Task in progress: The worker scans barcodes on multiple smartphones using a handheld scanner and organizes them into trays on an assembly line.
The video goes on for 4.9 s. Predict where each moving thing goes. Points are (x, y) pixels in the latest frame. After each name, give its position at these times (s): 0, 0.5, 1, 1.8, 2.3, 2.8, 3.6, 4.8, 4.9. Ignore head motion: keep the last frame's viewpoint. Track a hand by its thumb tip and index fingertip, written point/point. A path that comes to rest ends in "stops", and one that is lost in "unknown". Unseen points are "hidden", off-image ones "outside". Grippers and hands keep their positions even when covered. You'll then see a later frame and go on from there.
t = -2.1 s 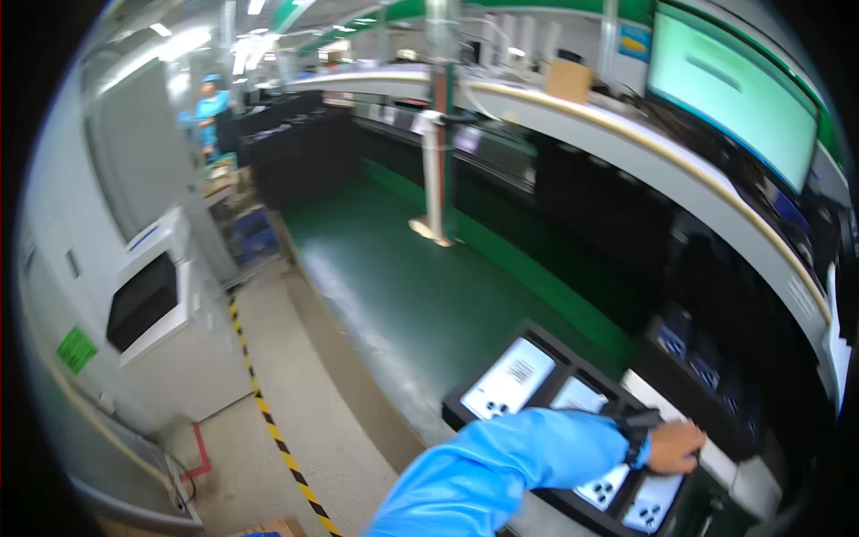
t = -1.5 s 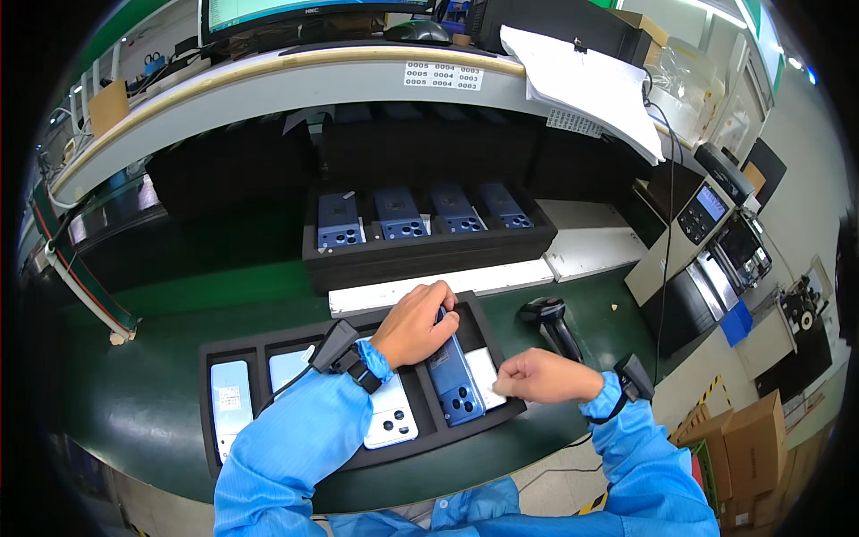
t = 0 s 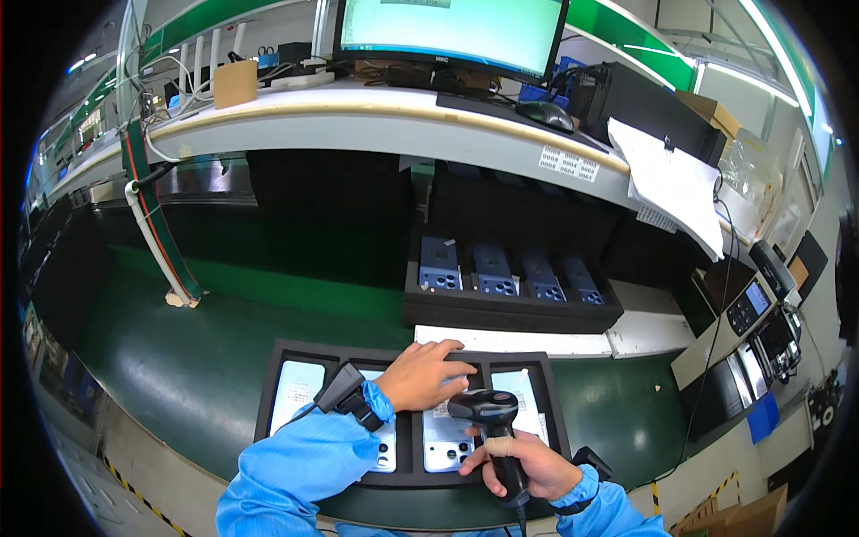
black handheld barcode scanner: (494, 430) (619, 389) (612, 387) (615, 380) (616, 380) (622, 383) (613, 391) stops
white printed label: hidden hidden hidden hidden hidden hidden (751, 358) (476, 447) (476, 447)
left hand: (464, 384)/(470, 372) (473, 384)/(462, 372) (461, 375)/(466, 345) (472, 370)/(477, 351) (469, 369)/(474, 332) (473, 373)/(475, 343) (442, 371)/(453, 350) (472, 384)/(464, 373) (472, 385)/(465, 373)
right hand: (490, 442)/(475, 439) (605, 402)/(607, 395) (603, 397)/(607, 398) (608, 387)/(613, 388) (608, 386)/(612, 388) (618, 387)/(634, 368) (744, 345)/(737, 347) (594, 407)/(605, 395) (621, 411)/(641, 393)

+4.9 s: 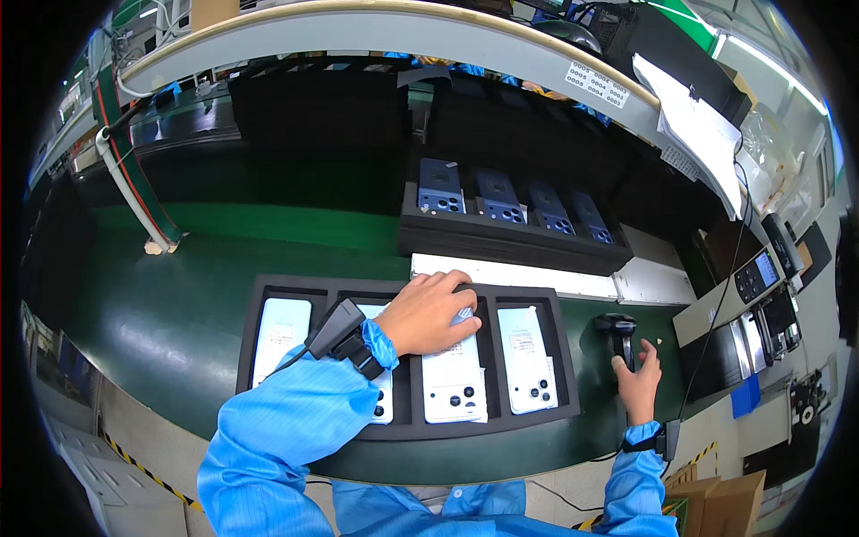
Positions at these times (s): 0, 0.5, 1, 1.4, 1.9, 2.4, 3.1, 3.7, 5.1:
black handheld barcode scanner: (619, 337) (612, 349) (405, 379) (553, 357) (636, 343) (625, 344) (627, 343) (627, 344) (633, 364)
light blue smartphone: (374, 376) (374, 376) (358, 374) (367, 374) (359, 371) (356, 368) (359, 371) (365, 369) (366, 360)
left hand: (473, 323)/(465, 309) (470, 315)/(469, 297) (383, 300)/(386, 299) (399, 315)/(397, 307) (398, 307)/(381, 299) (383, 305)/(373, 293) (389, 305)/(372, 293) (392, 303)/(379, 292) (384, 298)/(384, 287)
right hand: (622, 361)/(643, 345) (616, 346)/(595, 337) (398, 406)/(393, 398) (547, 377)/(539, 375) (624, 350)/(625, 348) stops

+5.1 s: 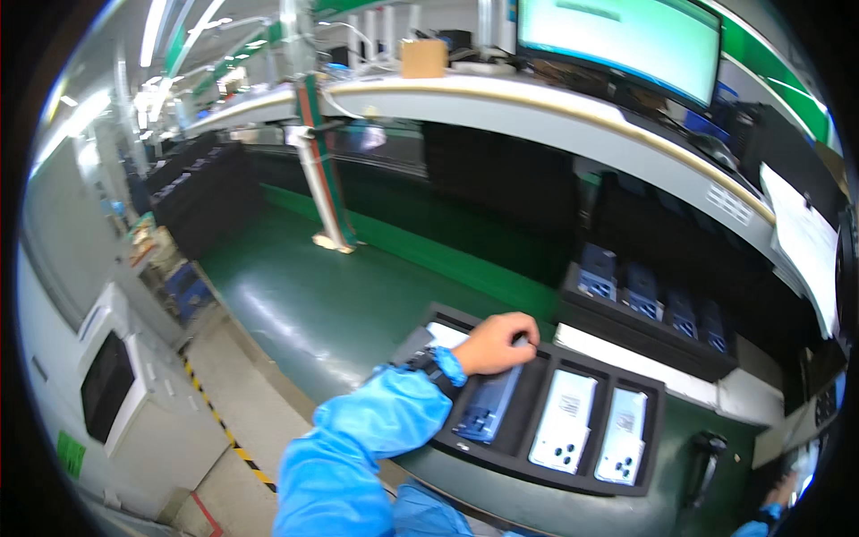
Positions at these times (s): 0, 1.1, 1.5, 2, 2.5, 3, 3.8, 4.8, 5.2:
black handheld barcode scanner: (705, 460) (708, 445) (627, 410) (459, 388) (687, 426) (705, 434) (706, 435) (704, 435) (705, 447)
light blue smartphone: (491, 397) (493, 400) (520, 398) stops
light blue smartphone: (446, 337) (446, 337) (446, 337) (446, 337) (446, 337) (454, 388) (453, 383) (453, 339) hidden
left hand: (527, 351)/(529, 342) (522, 342)/(521, 314) (424, 339)/(434, 325) (397, 340)/(416, 326) (420, 356)/(428, 335) (475, 358)/(470, 313) (481, 340)/(480, 312) (461, 314)/(458, 318) (462, 313)/(458, 317)

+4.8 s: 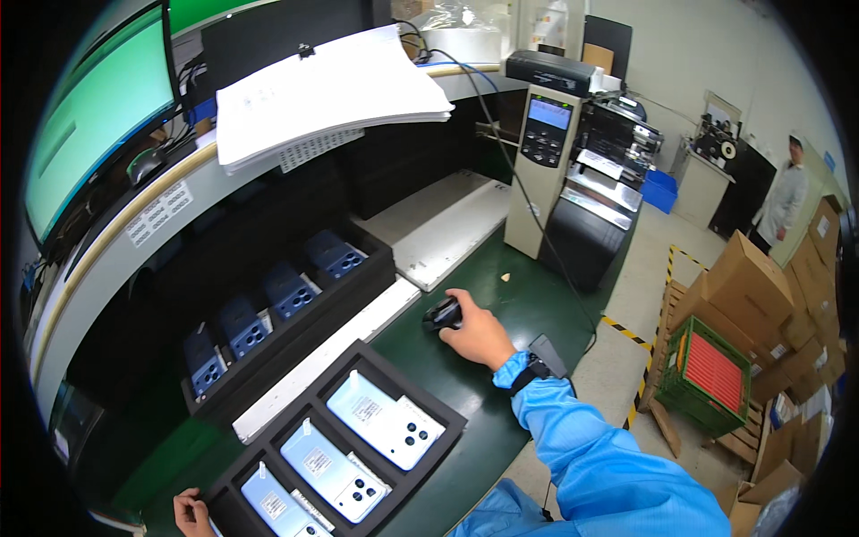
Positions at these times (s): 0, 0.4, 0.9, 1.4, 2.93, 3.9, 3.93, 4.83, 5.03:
black handheld barcode scanner: (447, 318) (458, 327) (458, 327) (458, 327) (458, 327) hidden hidden (419, 426) (420, 414)
black foam tray: (329, 463) (329, 463) (329, 463) (329, 463) (315, 481) (274, 298) (270, 301) stops
light blue smartphone: (212, 528) hidden hidden hidden (193, 350) stops
white printed label: (599, 164) (599, 164) (593, 159) (395, 310) (212, 344) stops
left hand: (199, 502)/(202, 505) (198, 501)/(201, 506) (199, 500)/(201, 507) (200, 505)/(198, 496) outside (182, 381)/(176, 387) (182, 386)/(174, 393) (364, 374)/(367, 366) (359, 368)/(363, 360)
right hand: (446, 331)/(452, 292) (459, 294)/(483, 258) (570, 159)/(564, 165) (384, 346)/(391, 359) (438, 413)/(437, 378) (373, 235)/(397, 227) (376, 241)/(396, 228) (423, 424)/(429, 425) (417, 416)/(422, 413)

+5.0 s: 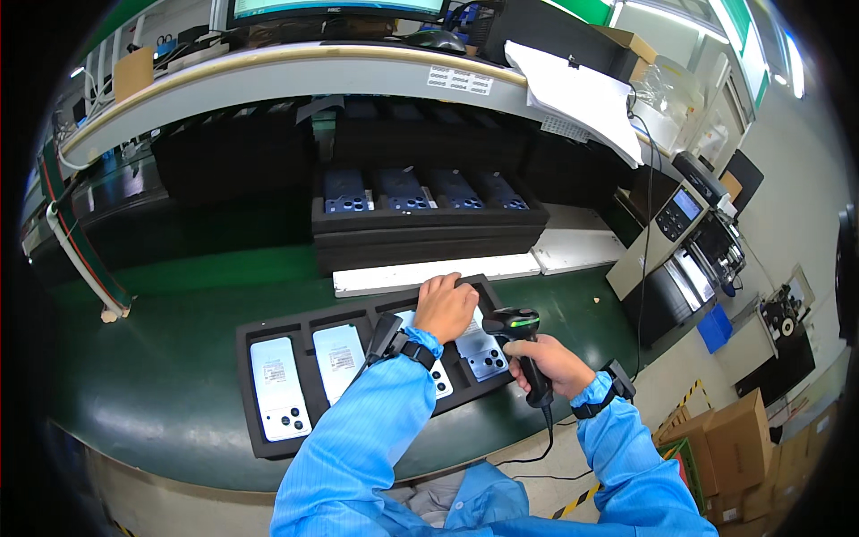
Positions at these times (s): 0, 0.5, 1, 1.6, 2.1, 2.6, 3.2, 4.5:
black handheld barcode scanner: (521, 344) (554, 308) (542, 304) (548, 296) (549, 300) (547, 301) (535, 308) (539, 304)
left hand: (470, 296)/(470, 294) (484, 312)/(476, 300) (485, 297)/(470, 288) (482, 295)/(468, 285) unknown
right hand: (506, 350)/(503, 354) (547, 322)/(551, 317) (543, 313)/(545, 308) (542, 305)/(554, 305) (542, 309)/(553, 305) (544, 312)/(546, 309) (530, 316)/(543, 307) (528, 352)/(532, 365)

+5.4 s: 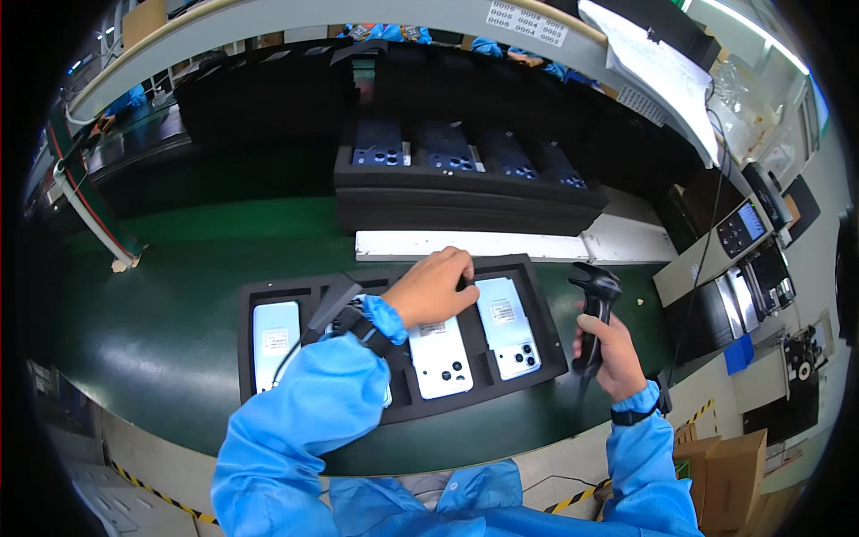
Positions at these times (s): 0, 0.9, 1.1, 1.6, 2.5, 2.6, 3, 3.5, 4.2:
black handheld barcode scanner: (595, 306) (497, 346) (577, 311) (595, 286) (593, 290) (590, 289) (588, 288) (590, 292) (595, 307)
left hand: (471, 291)/(462, 277) (454, 293)/(450, 285) (458, 302)/(453, 289) (458, 280)/(445, 272) (456, 282)/(443, 275) (455, 282)/(442, 276) (454, 280)/(449, 251) (454, 285)/(449, 257) (432, 283)/(434, 260)
right hand: (581, 316)/(574, 306) (493, 370)/(478, 351) (568, 331)/(569, 322) (585, 292)/(586, 294) (583, 295)/(585, 301) (582, 295)/(584, 301) (586, 297)/(587, 296) (583, 300)/(584, 299) (731, 278)/(725, 277)

